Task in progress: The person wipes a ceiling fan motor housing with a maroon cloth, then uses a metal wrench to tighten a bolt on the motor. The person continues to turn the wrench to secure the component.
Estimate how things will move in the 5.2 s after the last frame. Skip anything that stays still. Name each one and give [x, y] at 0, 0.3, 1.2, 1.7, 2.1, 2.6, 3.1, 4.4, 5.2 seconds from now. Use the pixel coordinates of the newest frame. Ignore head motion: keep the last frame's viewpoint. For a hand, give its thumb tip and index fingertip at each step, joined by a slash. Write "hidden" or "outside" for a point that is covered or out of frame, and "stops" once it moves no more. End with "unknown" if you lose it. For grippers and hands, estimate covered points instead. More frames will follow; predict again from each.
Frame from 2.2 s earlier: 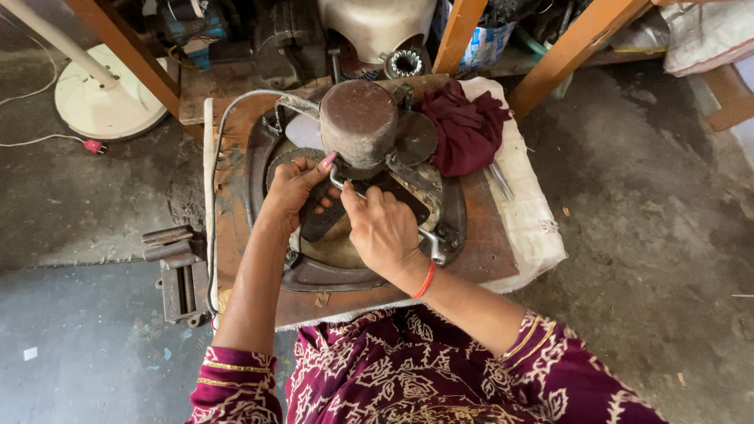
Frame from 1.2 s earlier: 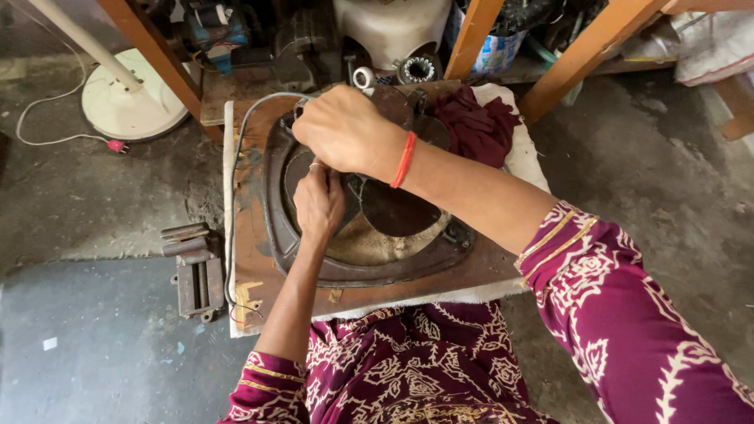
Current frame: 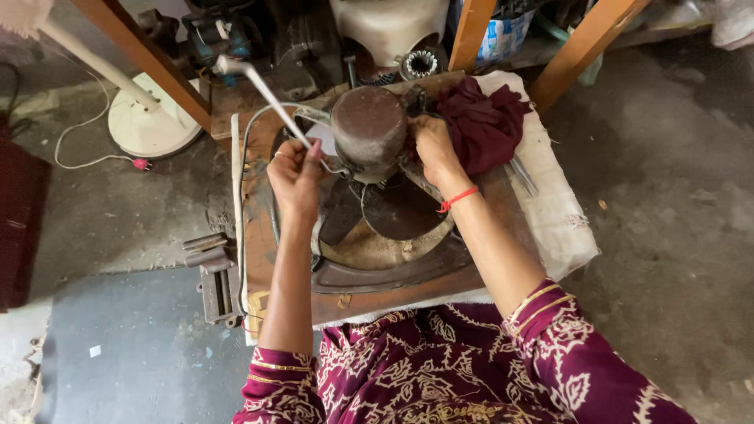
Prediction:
metal offset ring wrench: [280, 112] [277, 153] [259, 150] [259, 151] [304, 142] [303, 161] [328, 136] [269, 127] [263, 147]
left hand: [317, 146]/[317, 146] [302, 156]/[307, 159] [305, 162]/[300, 159] [306, 161]/[300, 158] [322, 168]/[325, 162] [323, 179]/[327, 167] [339, 166]/[339, 162] [315, 153]/[312, 155] [307, 159]/[302, 160]
right hand: [408, 118]/[402, 124] [410, 122]/[407, 125] [361, 147]/[372, 97] stops

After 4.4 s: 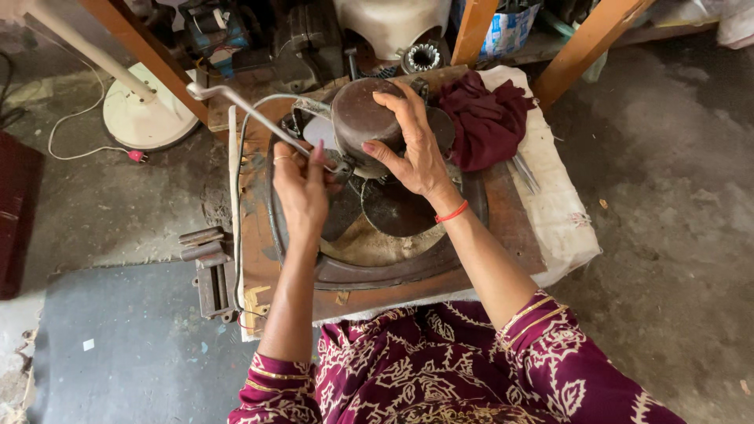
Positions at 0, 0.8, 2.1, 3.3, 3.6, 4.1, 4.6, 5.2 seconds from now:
metal offset ring wrench: [269, 124] [262, 145] [307, 141] [288, 148] [303, 146] [302, 138] [272, 136] [264, 149]
left hand: [315, 150]/[312, 153] [307, 157]/[302, 158] [331, 166]/[326, 164] [324, 172]/[325, 161] [326, 174]/[328, 163] [324, 172]/[326, 163] [324, 159]/[320, 160] [298, 152]/[297, 156]

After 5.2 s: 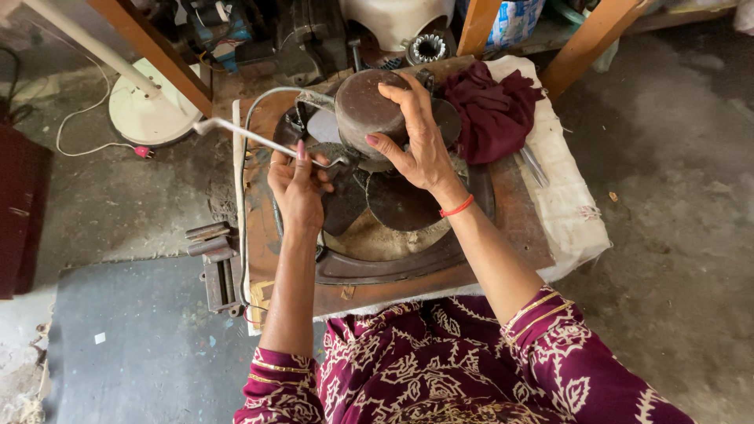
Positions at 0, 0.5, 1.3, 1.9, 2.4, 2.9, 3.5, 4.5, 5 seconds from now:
metal offset ring wrench: [269, 144] [251, 144] [277, 123] [287, 125] [269, 127] [289, 152] [257, 144] [285, 133] [287, 132]
left hand: [302, 147]/[302, 150] [304, 153]/[302, 151] [325, 149]/[323, 147] [332, 161]/[328, 159] [322, 148]/[317, 145] [313, 154]/[316, 145] [309, 152]/[305, 151] [322, 163]/[320, 164] [329, 163]/[326, 162]

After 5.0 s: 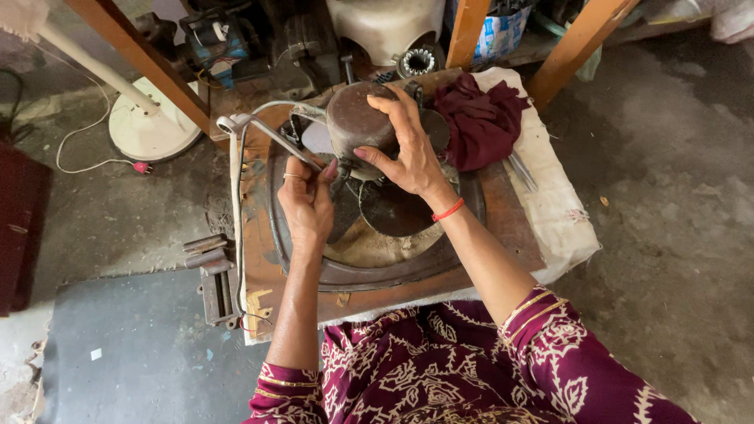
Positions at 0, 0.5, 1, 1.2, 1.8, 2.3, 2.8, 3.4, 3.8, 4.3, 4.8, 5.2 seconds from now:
metal offset ring wrench: [283, 143] [300, 141] [269, 152] [272, 157] [254, 163] [293, 153] [297, 152] [260, 151] [274, 164] [247, 168] [283, 153] [270, 134]
left hand: [324, 172]/[320, 171] [324, 171]/[326, 163] [308, 156]/[307, 157] [307, 162]/[308, 158] [310, 172]/[307, 171] [329, 173]/[327, 168] [327, 173]/[326, 168] [318, 170]/[314, 164] [302, 168]/[303, 162] [308, 169]/[303, 170] [326, 174]/[319, 173] [321, 166]/[315, 166]

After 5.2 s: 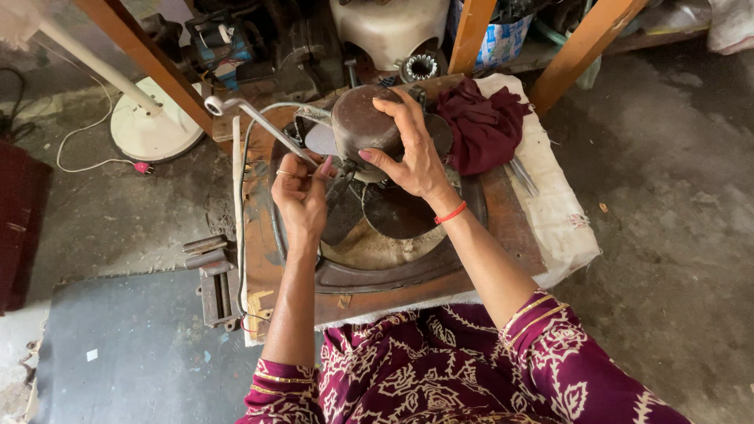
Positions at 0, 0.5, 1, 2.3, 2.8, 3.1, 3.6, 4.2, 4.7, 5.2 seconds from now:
metal offset ring wrench: [276, 133] [285, 133] [269, 149] [292, 148] [293, 152] [289, 142] [276, 165] [271, 151] [296, 142] [300, 159]
left hand: [325, 166]/[320, 165] [331, 166]/[324, 162] [315, 160]/[312, 157] [328, 176]/[329, 166] [329, 176]/[329, 165] [327, 173]/[327, 164] [296, 159]/[299, 155] [323, 168]/[317, 165] [332, 171]/[331, 165] [332, 177]/[332, 173]

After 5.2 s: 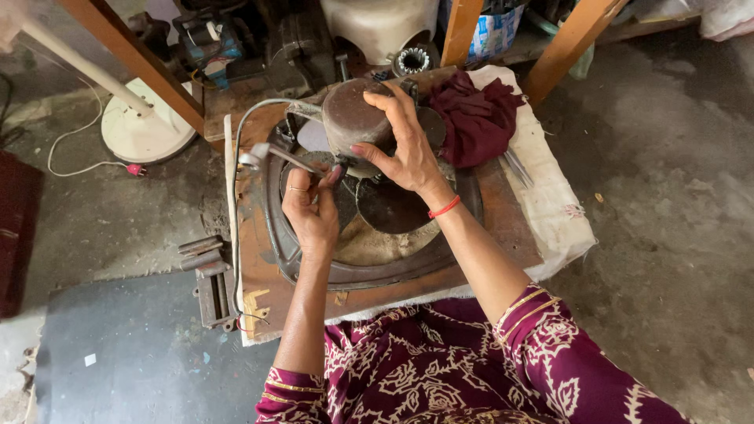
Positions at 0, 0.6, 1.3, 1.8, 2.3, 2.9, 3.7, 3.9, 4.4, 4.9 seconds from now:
metal offset ring wrench: [292, 159] [263, 164] [279, 165] [298, 141] [265, 154] [245, 163] [283, 162] [279, 151] [282, 141] [265, 126]
left hand: [326, 176]/[325, 172] [290, 162]/[295, 167] [317, 178]/[315, 165] [325, 169]/[319, 173] [301, 158]/[304, 159] [304, 169]/[301, 167] [317, 177]/[315, 168] [316, 174]/[316, 162] [319, 174]/[321, 163] [316, 162]/[316, 159]

